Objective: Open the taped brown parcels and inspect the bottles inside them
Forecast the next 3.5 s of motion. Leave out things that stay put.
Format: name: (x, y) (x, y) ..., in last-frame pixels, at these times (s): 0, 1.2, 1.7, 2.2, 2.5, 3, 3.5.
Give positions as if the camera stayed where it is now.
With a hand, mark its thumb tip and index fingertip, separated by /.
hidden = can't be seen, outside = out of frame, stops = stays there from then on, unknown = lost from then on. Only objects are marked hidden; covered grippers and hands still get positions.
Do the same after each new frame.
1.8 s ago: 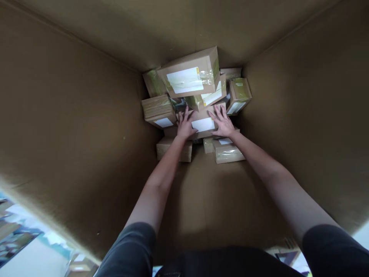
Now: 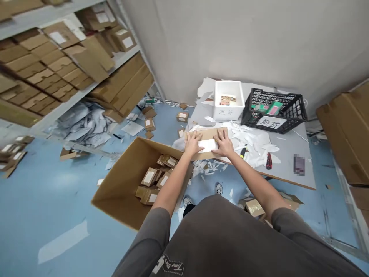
taped brown parcel with white label: (206, 144) (221, 139) (215, 134) (215, 132) (216, 132) (222, 134) (220, 125)
left hand: (205, 150)/(202, 133) (209, 148)/(207, 137) (216, 124)/(220, 115) (211, 151)/(211, 137) (212, 151)/(216, 138) (216, 130)/(215, 121) (217, 133)/(214, 122)
right hand: (213, 151)/(213, 136) (230, 151)/(231, 140) (224, 139)/(226, 142) (219, 145)/(224, 138) (219, 152)/(218, 139) (227, 132)/(229, 123) (222, 136)/(226, 125)

